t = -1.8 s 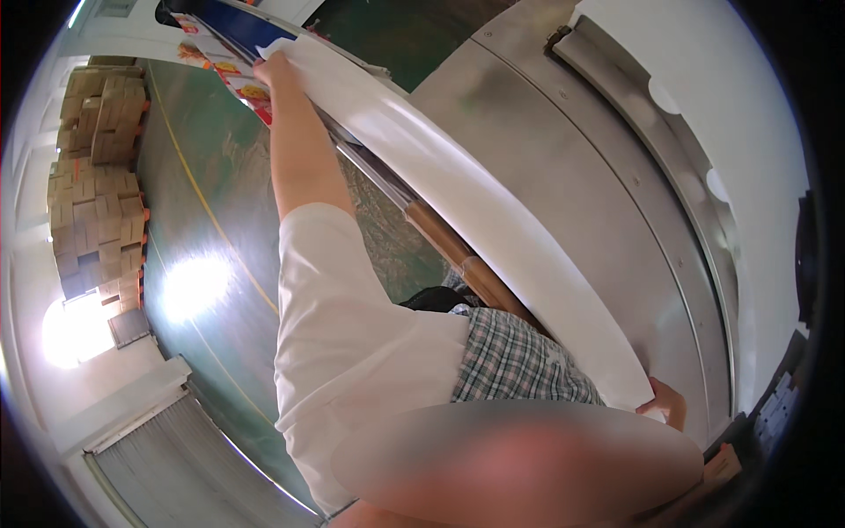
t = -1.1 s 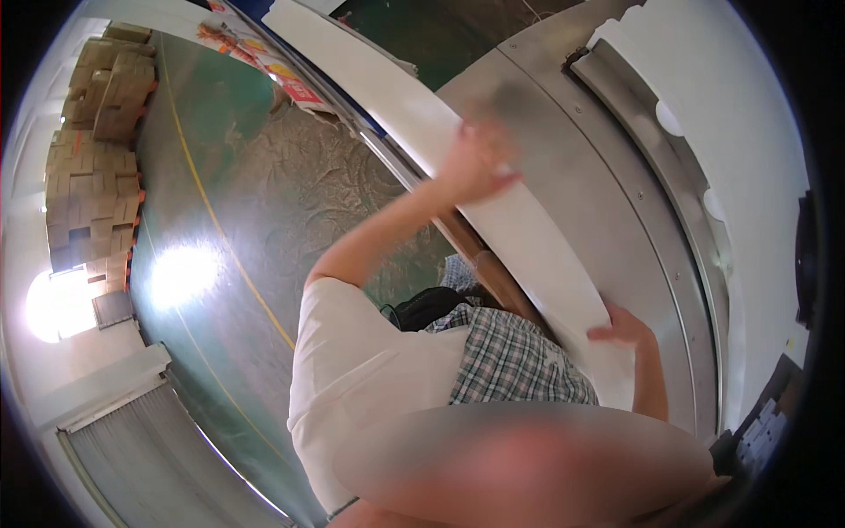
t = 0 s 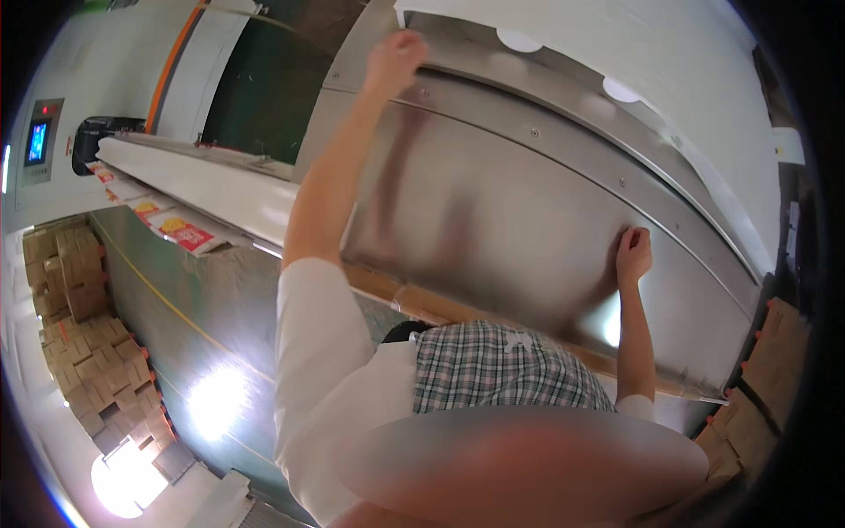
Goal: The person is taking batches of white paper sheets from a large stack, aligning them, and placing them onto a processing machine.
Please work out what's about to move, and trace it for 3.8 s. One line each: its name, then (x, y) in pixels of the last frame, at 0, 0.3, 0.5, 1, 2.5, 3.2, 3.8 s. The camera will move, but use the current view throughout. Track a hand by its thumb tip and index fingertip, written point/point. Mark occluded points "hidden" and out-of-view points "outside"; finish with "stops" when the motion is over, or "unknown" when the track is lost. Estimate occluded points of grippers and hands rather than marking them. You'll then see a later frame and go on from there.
long batch of white paper sheets: hidden hidden hidden (584, 61) (667, 139) (698, 167) (694, 284)
left hand: (421, 48)/(414, 41) outside outside outside/(408, 1) (445, 81)/(456, 30) (424, 46)/(432, 12) (387, 124)/(396, 74)
right hand: (631, 229)/(634, 233) (628, 231)/(630, 235) (632, 236)/(634, 240) (630, 235)/(632, 238) (743, 239)/(745, 200) (768, 251)/(776, 237) (755, 342)/(765, 331)

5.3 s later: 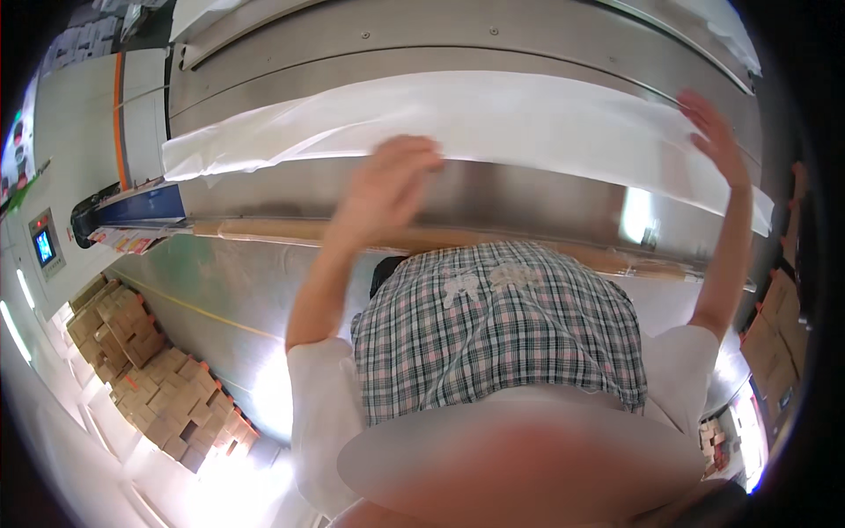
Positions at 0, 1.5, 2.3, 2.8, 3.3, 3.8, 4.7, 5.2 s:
long batch of white paper sheets: (469, 119) (337, 123) (464, 129) (472, 119) (380, 154) (277, 165) (164, 207) (164, 207)
left hand: (414, 173)/(423, 150) (172, 132)/(169, 128) (199, 171)/(194, 167) (265, 141)/(255, 134) (267, 176)/(246, 166) (279, 202)/(264, 193) unknown
right hand: (689, 138)/(684, 97) (523, 132)/(515, 119) (654, 155)/(651, 144) (715, 119)/(715, 114) (676, 163)/(670, 144) (490, 178)/(483, 149) (487, 65)/(486, 68) (480, 69)/(486, 67)

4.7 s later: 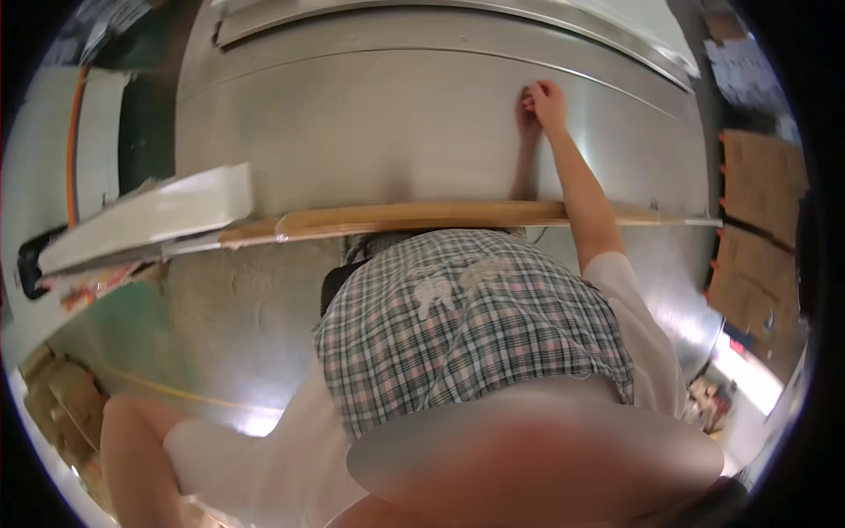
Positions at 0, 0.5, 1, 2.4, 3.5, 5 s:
right hand: (533, 84)/(529, 86) (527, 86)/(530, 86) (525, 85)/(528, 85) (531, 89)/(536, 89) (535, 97)/(536, 95) (629, 44)/(616, 15)

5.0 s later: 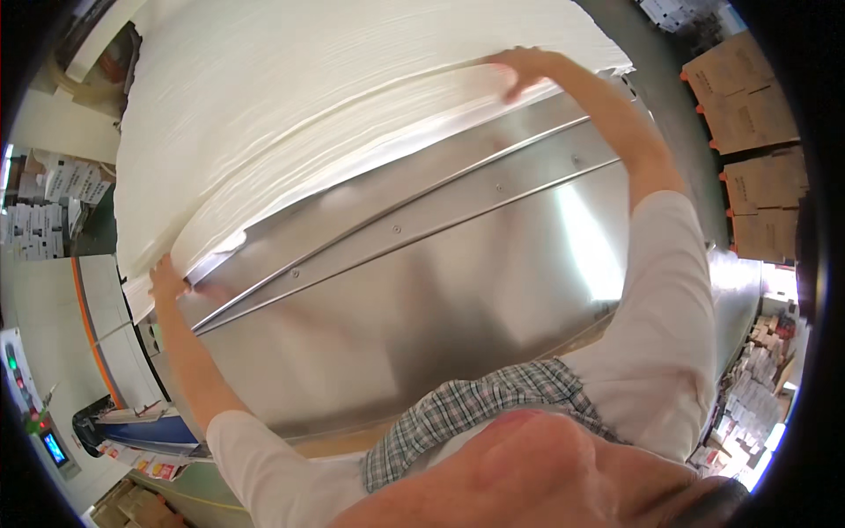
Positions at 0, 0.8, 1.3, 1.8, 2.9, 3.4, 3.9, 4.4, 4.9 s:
long batch of white paper sheets: (337, 139) (387, 126) (422, 290) (440, 396) (396, 337) (342, 361) (303, 373) (261, 382) (251, 392)
left hand: (186, 292)/(165, 253) (148, 286)/(130, 265) (144, 375)/(119, 362) (235, 432)/(217, 420) (333, 384)/(328, 370) (281, 380)/(262, 371) (204, 386)/(185, 379) (169, 385)/(163, 382) (170, 402)/(166, 398)
right hand: (510, 103)/(481, 64) (615, 59)/(605, 32) (673, 138)/(673, 110) (654, 245)/(651, 227) (568, 177)/(557, 167) (410, 303)/(404, 297) (385, 329)/(375, 332) (360, 357)/(346, 359) (223, 380)/(212, 372)

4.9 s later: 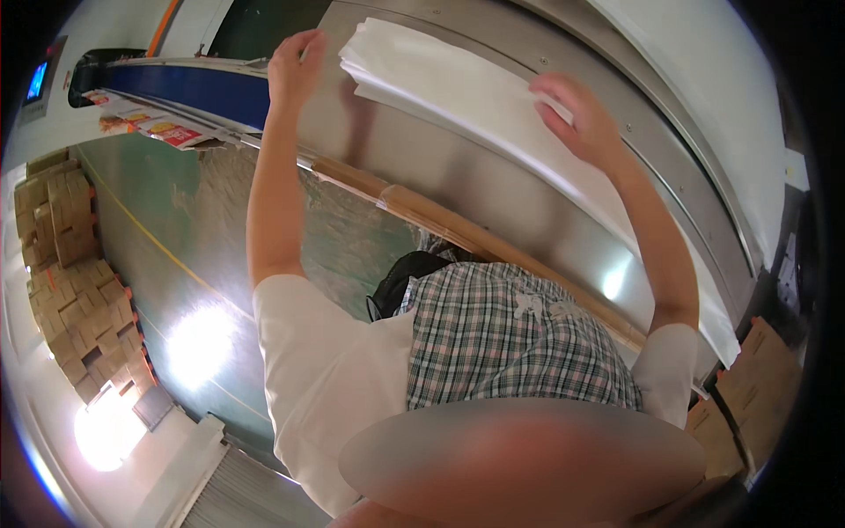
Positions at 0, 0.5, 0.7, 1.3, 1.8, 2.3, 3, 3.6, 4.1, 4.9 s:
long batch of white paper sheets: (561, 148) (530, 131) (523, 128) (543, 143) (604, 218) (633, 227) (661, 243) (650, 235) (626, 235) (513, 195)
left hand: (329, 49)/(323, 42) (366, 95)/(366, 96) (363, 94)/(365, 93) (332, 53)/(329, 51) (427, 76)/(416, 79) (421, 79)/(407, 70) (502, 115)/(470, 103) (494, 117)/(462, 104) (452, 114)/(428, 100) (501, 203)/(492, 181)
right hand: (538, 103)/(533, 85) (383, 58)/(400, 64) (385, 57)/(387, 62) (498, 66)/(493, 51) (634, 250)/(639, 236) (707, 296)/(712, 285) (719, 315)/(724, 314) (733, 282)/(735, 279) (721, 285)/(719, 281) (651, 291)/(646, 263)

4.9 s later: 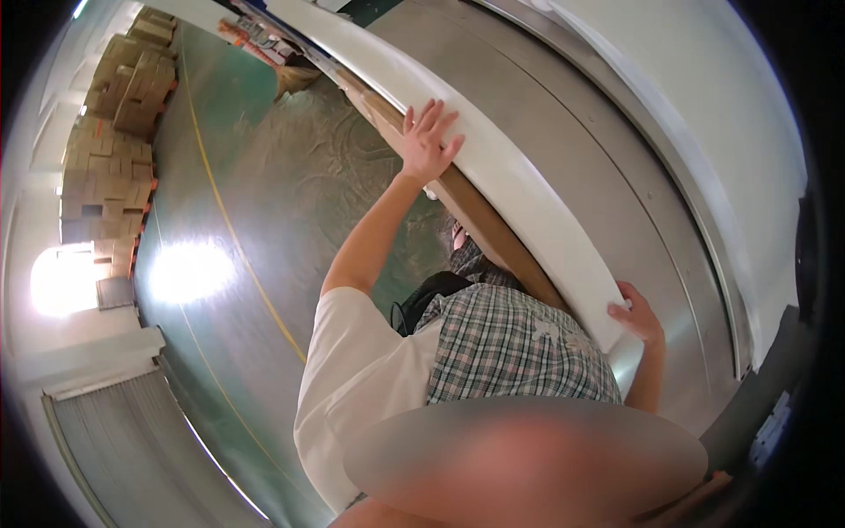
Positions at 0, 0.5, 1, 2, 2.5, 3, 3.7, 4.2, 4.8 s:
long batch of white paper sheets: (482, 158) (399, 82) (359, 63) outside outside outside outside hidden hidden
long batch of white paper sheets: hidden hidden hidden hidden (609, 34) (609, 42) (607, 46) (635, 83) (695, 173)
left hand: (457, 137)/(453, 114) (464, 142)/(460, 122) (428, 139)/(432, 121) outside outside outside (542, 30)/(556, 6) (533, 33)/(551, 7) (479, 12)/outside
right hand: (609, 310)/(613, 286) (536, 197)/(545, 193) (460, 128)/(468, 130) (605, 166)/(617, 155) unknown

